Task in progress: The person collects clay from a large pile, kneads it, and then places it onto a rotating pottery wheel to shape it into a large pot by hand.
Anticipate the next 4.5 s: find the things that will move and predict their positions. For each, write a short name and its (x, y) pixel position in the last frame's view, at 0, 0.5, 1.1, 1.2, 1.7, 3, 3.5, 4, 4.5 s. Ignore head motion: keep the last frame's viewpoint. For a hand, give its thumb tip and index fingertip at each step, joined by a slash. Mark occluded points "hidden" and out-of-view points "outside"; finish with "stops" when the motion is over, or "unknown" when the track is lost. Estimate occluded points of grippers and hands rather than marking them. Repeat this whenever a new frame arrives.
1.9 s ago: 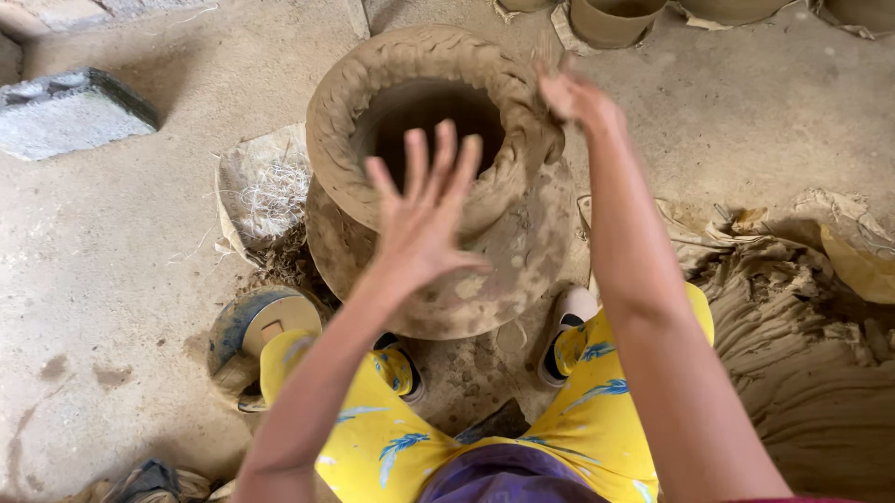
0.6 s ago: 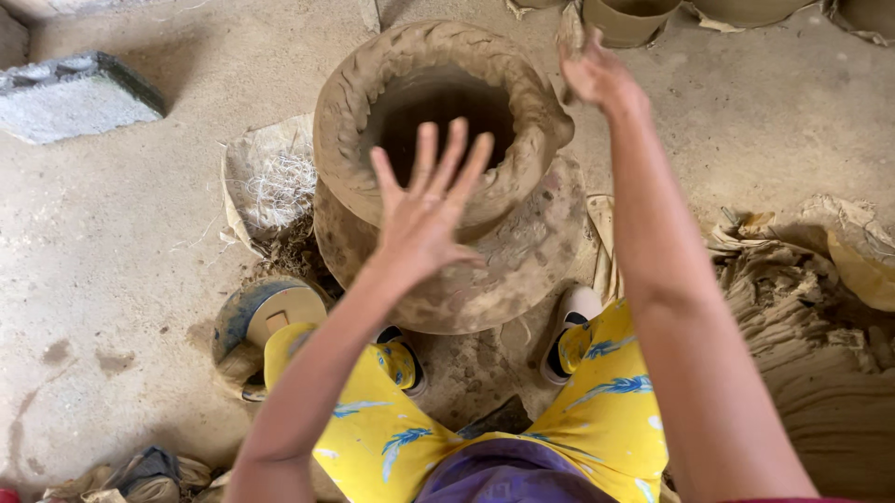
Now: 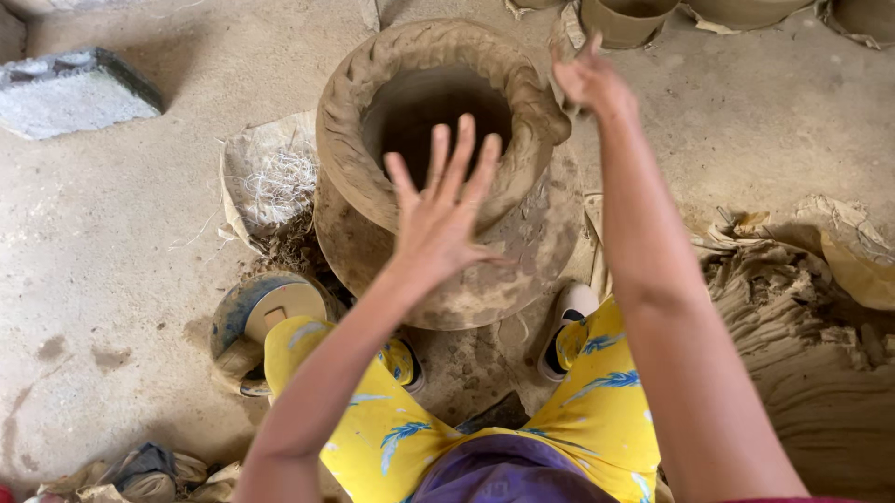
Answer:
large wet clay pot: (439, 129) (422, 110) (495, 79) (501, 73) (506, 48) (458, 56) (459, 62) (434, 71) (425, 56)
round pottery wheel: (447, 207) (434, 187) (481, 161) (484, 158) (494, 135) (473, 145) (472, 152) (447, 158) (445, 144)
left hand: (499, 267)/(483, 141) (459, 192)/(464, 105) (399, 56)/(352, 55) (405, 53)/(359, 47) outside outside (477, 4)/outside outside outside
right hand: (549, 45)/(588, 33) (511, 114)/(555, 75) (850, 383)/(850, 385) (838, 384)/(843, 387) (689, 6)/outside (571, 9)/outside (519, 83)/(524, 74) (476, 62)/(486, 27) (485, 33)/outside

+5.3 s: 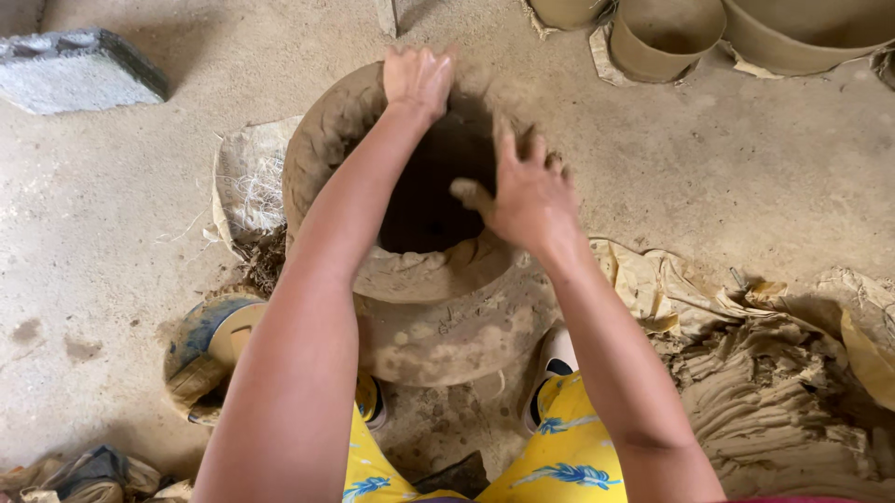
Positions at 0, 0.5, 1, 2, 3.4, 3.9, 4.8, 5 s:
large wet clay pot: (415, 179) (419, 172) (421, 160) (424, 187) (434, 168) (432, 164) (442, 160) (442, 164)
round pottery wheel: (431, 260) (437, 253) (440, 241) (446, 261) (451, 244) stops
left hand: (441, 114)/(441, 61) (437, 95)/(452, 43) (464, 108)/(478, 26) (466, 136)/(472, 62) (473, 97)/(485, 47) (458, 96)/(478, 50) (472, 85)/(508, 44) (488, 99)/(535, 47)
right hand: (469, 183)/(511, 124) (473, 173)/(501, 93) (492, 145)/(545, 91) (508, 130)/(554, 57) (484, 177)/(533, 107) (486, 146)/(527, 75) (493, 177)/(533, 114) (483, 198)/(535, 137)

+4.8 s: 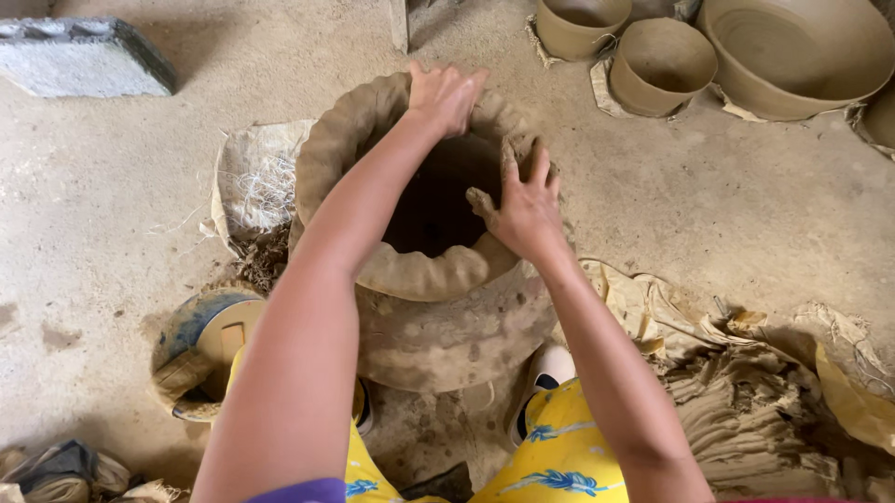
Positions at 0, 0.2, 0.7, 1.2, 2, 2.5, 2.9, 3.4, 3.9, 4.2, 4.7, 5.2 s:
large wet clay pot: (420, 184) (420, 189) (435, 180) (501, 181) (496, 198) (515, 219) (504, 207) (475, 200) (456, 199) (458, 194) (481, 195) (489, 189)
round pottery wheel: (431, 263) (429, 267) (431, 254) (454, 254) (447, 263) (458, 277) (452, 262) (435, 257) (419, 256) (423, 255) (444, 260) (453, 254)
left hand: (446, 113)/(480, 76) (462, 127)/(506, 80) (441, 103)/(407, 5) (386, 230)/(381, 210) (372, 188)/(391, 165) (363, 158)/(374, 164) (401, 270)/(394, 253) (352, 207)/(387, 198) (353, 278)/(360, 260) (346, 241)/(376, 222) (325, 226)/(325, 213) (378, 217)/(405, 201)
right hand: (472, 202)/(509, 143) (464, 222)/(511, 165) (491, 154)/(498, 113) (475, 100)/(479, 119) (408, 178)/(420, 202) (443, 267)/(452, 281) (416, 206)/(422, 211) (414, 262)/(416, 258) (378, 235)/(384, 232) (372, 243)/(378, 246) (409, 230)/(413, 246) (419, 223)/(432, 232)

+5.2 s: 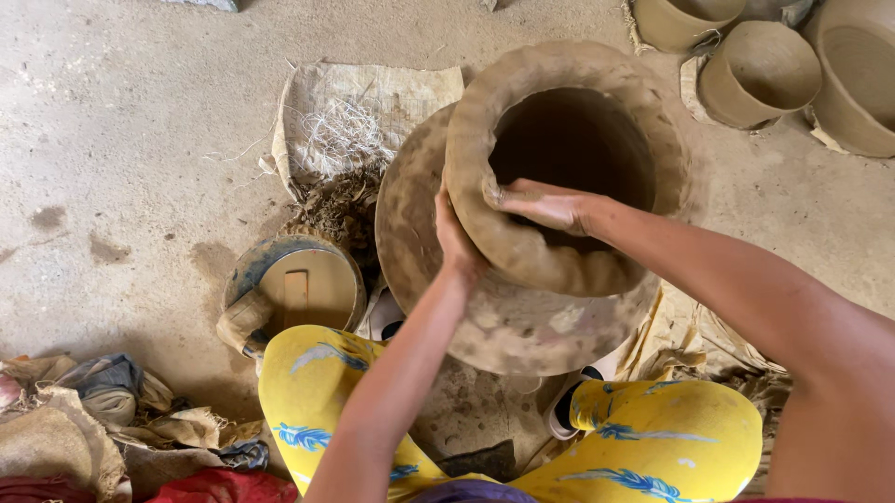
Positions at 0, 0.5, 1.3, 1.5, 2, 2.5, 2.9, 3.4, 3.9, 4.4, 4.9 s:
large wet clay pot: (568, 168) (588, 184) (573, 181) (584, 191) (559, 178) (572, 177) (549, 174) (556, 165) (567, 164) (554, 157) (550, 156)
round pottery wheel: (517, 235) (524, 246) (514, 238) (522, 248) (508, 236) (516, 238) (504, 244) (505, 234) (508, 231) (495, 224) (491, 222)
left hand: (440, 186)/(467, 170) (423, 213)/(425, 199) (437, 136)/(472, 137) (408, 177)/(425, 169) (430, 203)/(460, 185) (444, 234)/(448, 217) (416, 173)/(450, 163) (454, 234)/(437, 209) (460, 225)/(441, 195) (441, 209)/(419, 180) (429, 208)/(409, 178)
right hand: (491, 199)/(494, 207) (503, 196)/(504, 208) (514, 237)/(525, 248) (511, 214)/(500, 213) (501, 231)/(507, 245) (487, 194)/(477, 222) (500, 242)/(507, 250) (469, 195)/(488, 200) (470, 130)/(487, 130) (463, 90)/(478, 98) (459, 63)/(474, 79)

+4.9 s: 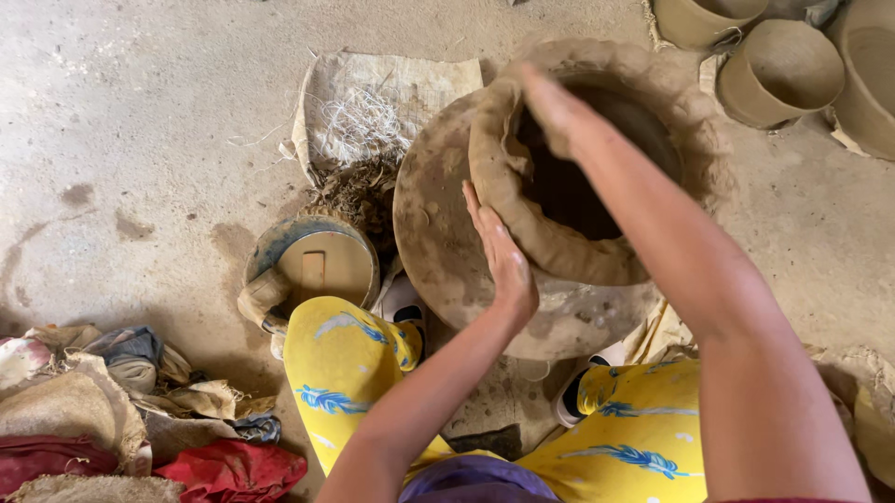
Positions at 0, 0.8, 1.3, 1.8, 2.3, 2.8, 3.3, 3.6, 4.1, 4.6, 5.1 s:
large wet clay pot: (596, 162) (596, 166) (583, 174) (574, 162) (585, 167) (567, 158) (550, 163) (569, 174) (590, 175) (584, 170) (598, 191)
round pottery wheel: (534, 224) (543, 226) (530, 238) (527, 234) (538, 240) (525, 233) (504, 238) (517, 244) (532, 242) (524, 239) (539, 252)
left hand: (477, 206)/(458, 179) (468, 164)/(464, 144) (450, 178)/(449, 147) (448, 185)/(440, 154) (453, 179)/(455, 147) (444, 174)/(439, 147) (426, 186)/(425, 158) (438, 192)/(435, 174) (448, 175)/(450, 160) (432, 171)/(441, 156) (442, 176)/(463, 164)
right hand: (512, 73)/(523, 89) (506, 174)/(527, 164) (474, 186)/(512, 163) (464, 180)/(504, 156) (473, 174)/(508, 157) (455, 153)/(492, 150) (435, 131)/(480, 129) (504, 91)/(507, 111) (530, 101)/(531, 123) (511, 103)/(512, 127) (530, 112)/(541, 123)

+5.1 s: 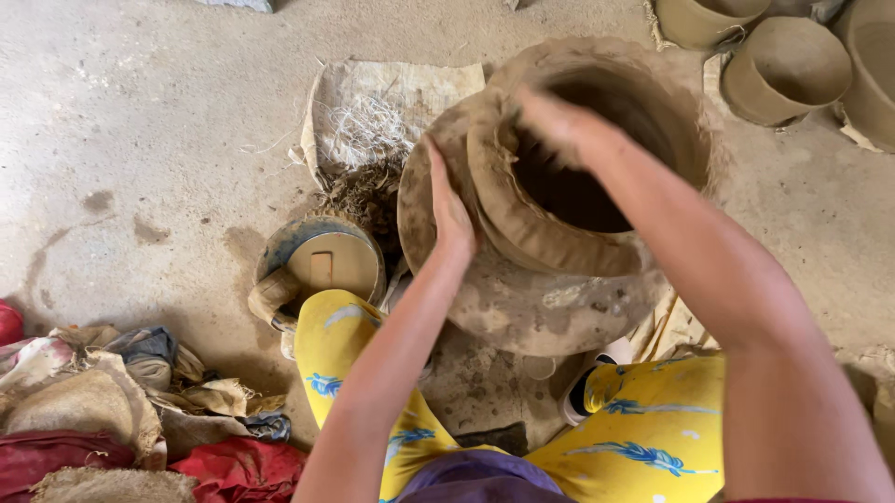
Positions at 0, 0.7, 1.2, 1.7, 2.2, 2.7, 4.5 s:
large wet clay pot: (590, 155) (560, 129) (545, 127) (539, 121) (538, 124) (533, 114) (540, 108)
round pottery wheel: (534, 221) (533, 195) (529, 195) (529, 193) (521, 197) (516, 187) (513, 169)
left hand: (433, 146)/(454, 137) (402, 116)/(432, 114) (453, 194)/(479, 172) (420, 189)/(439, 177) (397, 139)/(415, 131) (452, 166)/(461, 145) (416, 88)/(442, 81)
right hand: (518, 77)/(531, 92) (476, 215)/(516, 160) (461, 201)/(488, 151) (459, 209)/(487, 148) (467, 221)/(487, 154) (481, 204)/(476, 153) (874, 420)/(866, 446)

